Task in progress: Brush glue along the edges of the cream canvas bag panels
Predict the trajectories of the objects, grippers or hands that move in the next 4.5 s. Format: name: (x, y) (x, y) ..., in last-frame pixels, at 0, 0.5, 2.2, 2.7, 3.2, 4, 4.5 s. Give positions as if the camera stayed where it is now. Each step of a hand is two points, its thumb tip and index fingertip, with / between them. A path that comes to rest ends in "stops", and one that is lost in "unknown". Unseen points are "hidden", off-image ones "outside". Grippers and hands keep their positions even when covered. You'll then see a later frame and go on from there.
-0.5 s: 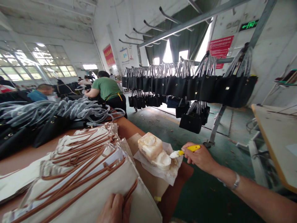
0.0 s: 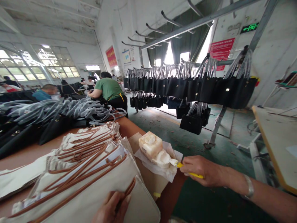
yellow-handled glue brush: (185, 168) (179, 167) (163, 175) (159, 195) (195, 137) (154, 160) (156, 165)
cream canvas bag panel: hidden (131, 215) hidden hidden hidden outside outside
right hand: (186, 173)/(182, 176) (185, 179)/(188, 182) (159, 170)/(162, 174) (157, 186)/(163, 188) (204, 129)/(208, 138) (155, 154)/(159, 157) (152, 160)/(156, 166)

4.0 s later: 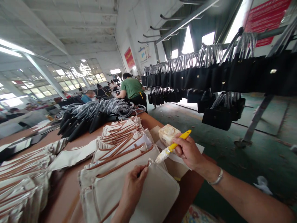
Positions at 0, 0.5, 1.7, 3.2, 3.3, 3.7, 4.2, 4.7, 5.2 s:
yellow-handled glue brush: (173, 146) (175, 149) (186, 172) hidden (178, 149) (188, 144) (199, 144) (183, 149) (182, 150)
cream canvas bag panel: (146, 198) (157, 207) (126, 210) hidden hidden hidden hidden hidden hidden
cream canvas bag panel: (116, 183) (116, 183) (116, 183) (116, 183) (128, 154) (142, 161) (149, 173) (149, 182) (150, 187)
left hand: (147, 167)/(150, 169) (159, 182)/(161, 180) (163, 208)/(166, 205) (116, 146)/(117, 148) (133, 157)/(134, 154) (150, 154)/(149, 153) (145, 174)/(142, 175) (150, 168)/(151, 167) (155, 173)/(157, 172)
right hand: (173, 139)/(177, 143) (171, 143)/(174, 148) (178, 171)/(184, 176) unknown

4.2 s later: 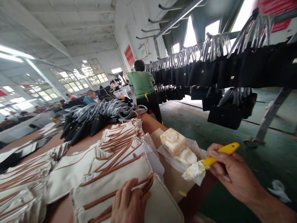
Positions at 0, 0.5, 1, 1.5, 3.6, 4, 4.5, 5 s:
yellow-handled glue brush: (210, 161) (189, 166) (187, 167) (175, 169) (240, 172) (211, 191) (176, 196) (173, 211)
cream canvas bag panel: (146, 208) (149, 213) (150, 217) (150, 222) outside outside outside outside
left hand: (144, 195)/(141, 196) (150, 184)/(152, 182) (156, 191)/(159, 188) (160, 203)/(162, 199) outside outside/(135, 222) outside outside
right hand: (210, 151)/(213, 160) (190, 156)/(192, 161) (187, 158)/(191, 165) (173, 162)/(176, 169) (242, 159)/(250, 171) (210, 175)/(219, 188) (172, 186)/(177, 193) (169, 197)/(174, 206)

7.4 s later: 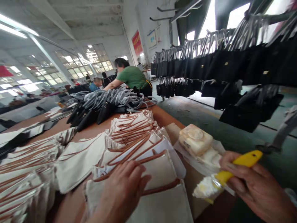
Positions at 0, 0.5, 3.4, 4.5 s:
yellow-handled glue brush: hidden (231, 183) (272, 186) outside
cream canvas bag panel: (155, 206) (154, 220) hidden outside
left hand: (144, 174)/(143, 172) (179, 192)/(181, 198) unknown

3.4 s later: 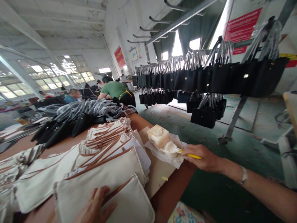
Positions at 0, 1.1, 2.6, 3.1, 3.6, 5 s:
yellow-handled glue brush: (187, 154) (166, 171) (162, 164) (165, 156) (166, 150) (161, 145)
cream canvas bag panel: (100, 180) (100, 180) (100, 180) (100, 180) (111, 173) (123, 188)
right hand: (186, 158)/(182, 158) (164, 163)/(165, 169) (158, 160)/(160, 164) unknown

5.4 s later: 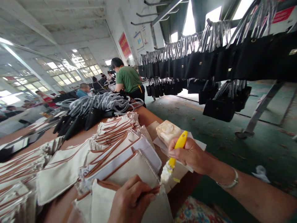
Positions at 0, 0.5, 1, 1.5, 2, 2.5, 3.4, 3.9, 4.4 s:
yellow-handled glue brush: (174, 158) (188, 137) (211, 150) (169, 171) (164, 173) (160, 180) (164, 172) (169, 155) (173, 144)
cream canvas bag panel: (130, 206) (131, 210) (132, 214) (133, 217) outside outside outside (18, 198) hidden
right hand: (169, 155)/(171, 159) (192, 129)/(195, 133) (210, 143)/(213, 148) (168, 162)/(170, 166) (161, 167)/(162, 173) (157, 177)/(159, 183) (161, 161)/(163, 168) unknown

